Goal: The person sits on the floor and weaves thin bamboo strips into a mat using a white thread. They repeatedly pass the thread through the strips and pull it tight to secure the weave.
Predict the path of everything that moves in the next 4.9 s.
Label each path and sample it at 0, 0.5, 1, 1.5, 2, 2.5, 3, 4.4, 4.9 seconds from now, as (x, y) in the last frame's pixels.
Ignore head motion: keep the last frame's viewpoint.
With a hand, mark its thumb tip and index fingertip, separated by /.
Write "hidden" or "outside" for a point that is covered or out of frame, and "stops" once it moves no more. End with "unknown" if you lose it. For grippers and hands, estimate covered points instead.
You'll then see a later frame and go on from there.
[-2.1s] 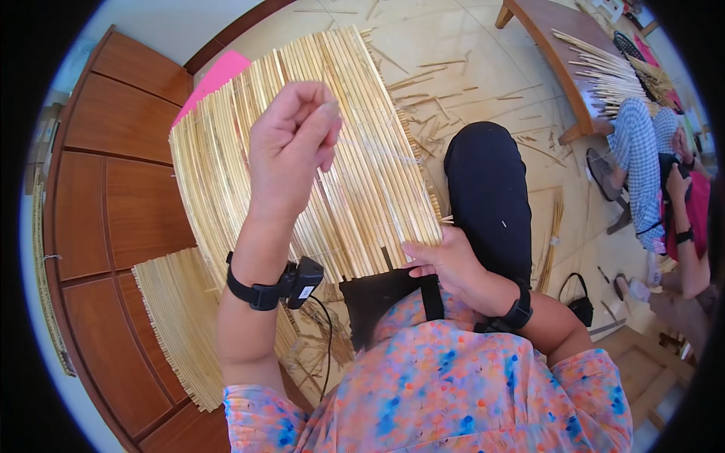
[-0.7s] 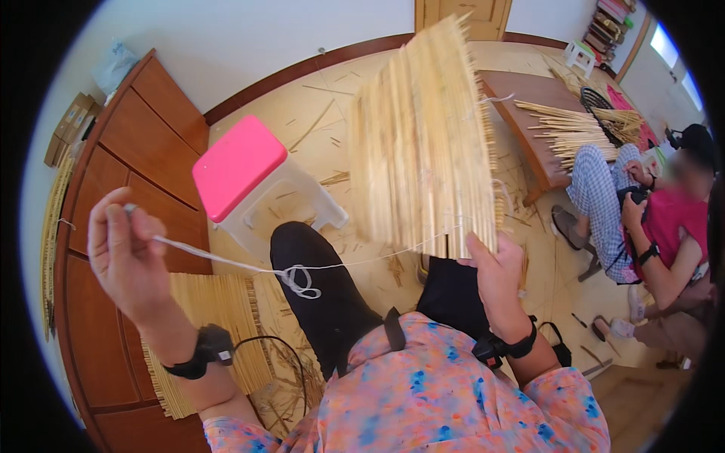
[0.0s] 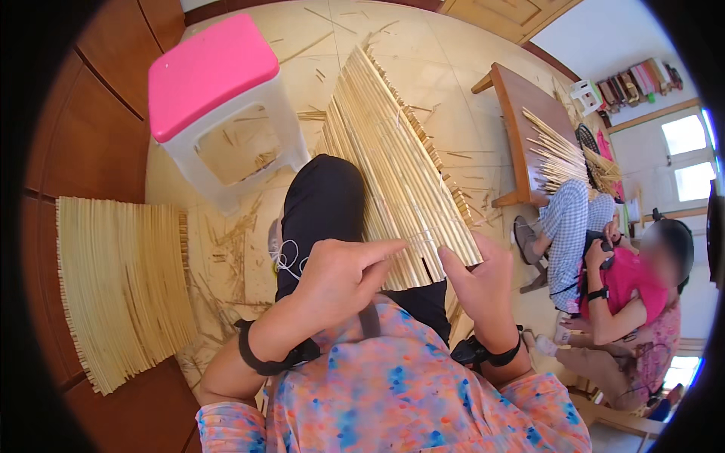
woven bamboo strip mat: (391, 170) (388, 172) (388, 173) (388, 173) (387, 173) (387, 174) (388, 175) (387, 173) (366, 165)
white thread with needle: (289, 258) (290, 257) (290, 258) (290, 258) (289, 257) (289, 257) (289, 253) (294, 244) hidden
left hand: (384, 264)/(396, 245) (397, 258)/(405, 251) (395, 263)/(404, 255) (393, 264)/(402, 256) (388, 266)/(397, 257) (389, 267)/(398, 258) (387, 267)/(395, 260) (383, 258)/(396, 250) (308, 264)/(323, 255)
right hand: (444, 246)/(447, 236) (443, 256)/(448, 248) (440, 261)/(447, 248) (436, 265)/(443, 249) (434, 261)/(443, 252) (433, 264)/(442, 255) (433, 266)/(442, 256) (419, 263)/(432, 256) (370, 270)/(369, 255)

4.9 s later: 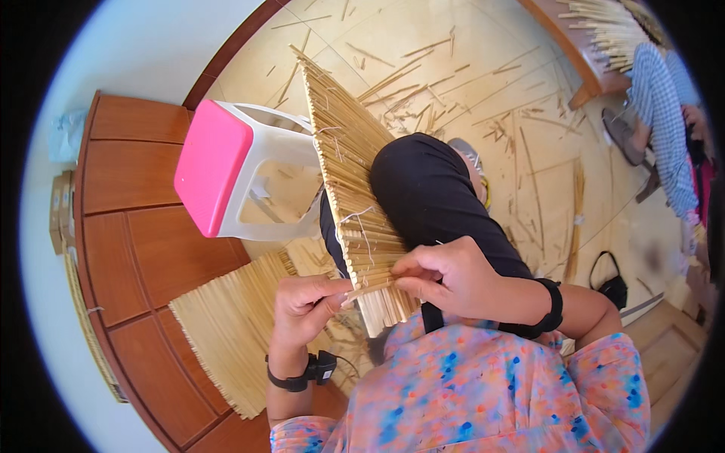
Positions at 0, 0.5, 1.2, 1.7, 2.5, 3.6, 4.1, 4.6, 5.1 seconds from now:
left hand: (344, 296)/(352, 286) (333, 302)/(341, 298) (342, 303)/(350, 294) (352, 294)/(363, 277) (354, 295)/(363, 282) (346, 300)/(350, 292) (350, 296)/(359, 284) (345, 300)/(349, 296) (342, 305)/(344, 299)
right hand: (399, 286)/(396, 270) (381, 285)/(394, 286) (380, 287)/(391, 287) (382, 295)/(396, 295) (383, 295)/(396, 298) (382, 300)/(394, 300) (378, 294)/(398, 298) stops

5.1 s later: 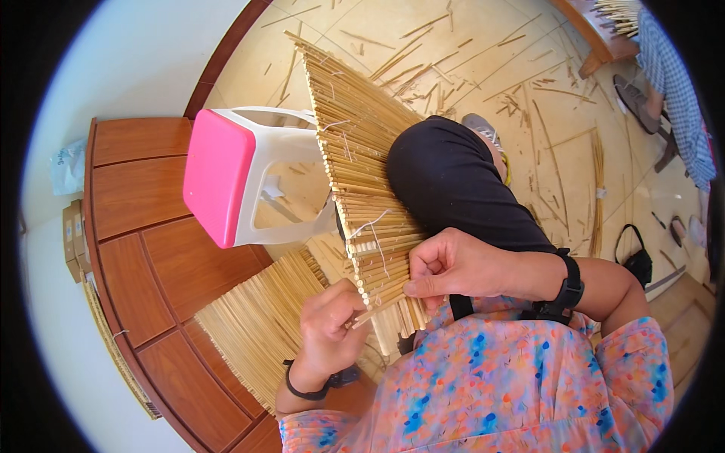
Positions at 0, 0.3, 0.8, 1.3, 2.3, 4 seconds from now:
left hand: (368, 310)/(369, 305) (365, 308)/(374, 300) (362, 310)/(374, 299) (366, 302)/(373, 290) (364, 303)/(380, 288) (366, 294)/(368, 275)

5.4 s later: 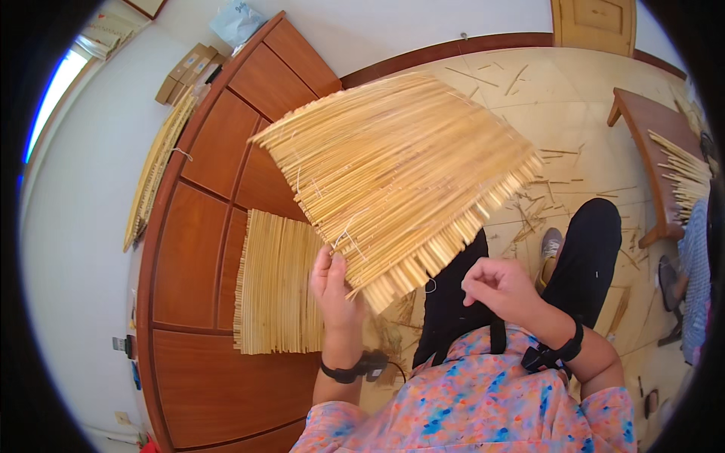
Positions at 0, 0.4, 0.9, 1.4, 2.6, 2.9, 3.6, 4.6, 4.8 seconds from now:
woven bamboo strip mat: (391, 176) (402, 177) (420, 177) (421, 175) (415, 179) (417, 179) (424, 178) (433, 170) (433, 171)
white thread with needle: (432, 284) (432, 279) (432, 274) (430, 267) (441, 270) (444, 267) (433, 281) hidden hidden
left hand: (343, 254)/(347, 235) (420, 259)/(414, 246) (426, 267)/(424, 263) (420, 242)/(419, 249) (437, 284)/(433, 299) (434, 272)/(424, 289) (343, 275)/(338, 274) (465, 248)/(465, 241) (467, 246)/(469, 240)
right hand: (463, 286)/(463, 291) (471, 267)/(466, 275) (473, 263)/(472, 261) (473, 263)/(474, 264) (474, 259)/(479, 253) (476, 259)/(481, 252) (475, 252)/(475, 255) (467, 258)/(468, 253) (467, 260)/(468, 253)

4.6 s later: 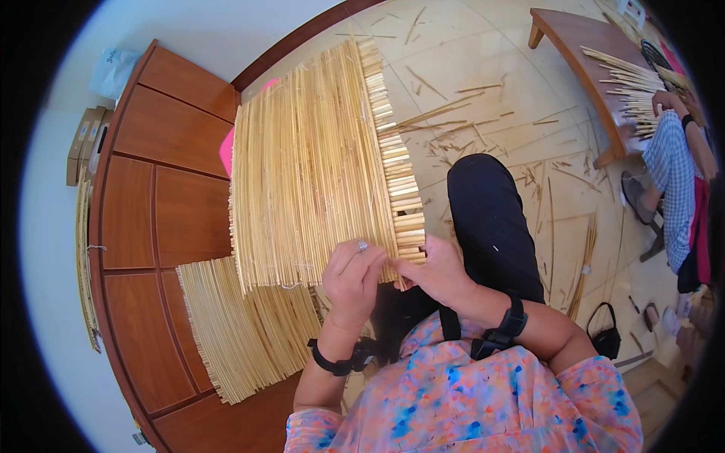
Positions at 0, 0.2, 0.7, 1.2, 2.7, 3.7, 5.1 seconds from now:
white thread with needle: hidden hidden hidden (359, 294) (181, 204) (376, 208) (345, 173)
left hand: (383, 255)/(379, 249) (385, 251)/(384, 246) (380, 252)/(376, 241) (346, 242)/(346, 240) (64, 114)/(72, 100) (339, 157)/(349, 150) (375, 272)/(382, 255)

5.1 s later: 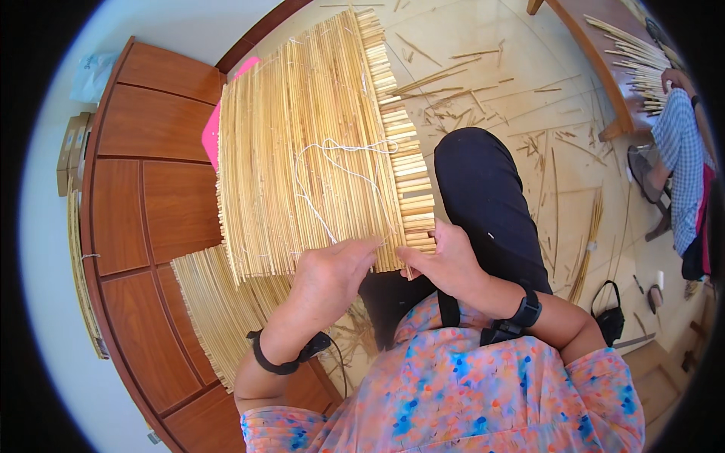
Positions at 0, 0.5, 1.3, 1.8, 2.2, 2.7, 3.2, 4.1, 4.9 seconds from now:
woven bamboo strip mat: (314, 156) (317, 153) (324, 135) (383, 96) (549, 102) (486, 133) (416, 153) (389, 173) (387, 171)
white thread with needle: (331, 153) (335, 150) (337, 145) (398, 104) (582, 79) (487, 145) (425, 235) hidden hidden
left hand: (371, 259)/(376, 241) (372, 260)/(383, 241) (371, 256)/(389, 243) (434, 290)/(448, 270) (522, 327)/(546, 301) (490, 303)/(505, 288) (421, 281)/(434, 272) (356, 299)/(352, 301) (363, 297)/(356, 296)
right hand: (399, 249)/(399, 234) (398, 249)/(397, 234) (402, 250)/(399, 230) (472, 265)/(468, 233) (564, 297)/(579, 258) (535, 286)/(552, 279) (464, 292)/(483, 271) (414, 289)/(425, 283) (408, 293)/(421, 287)

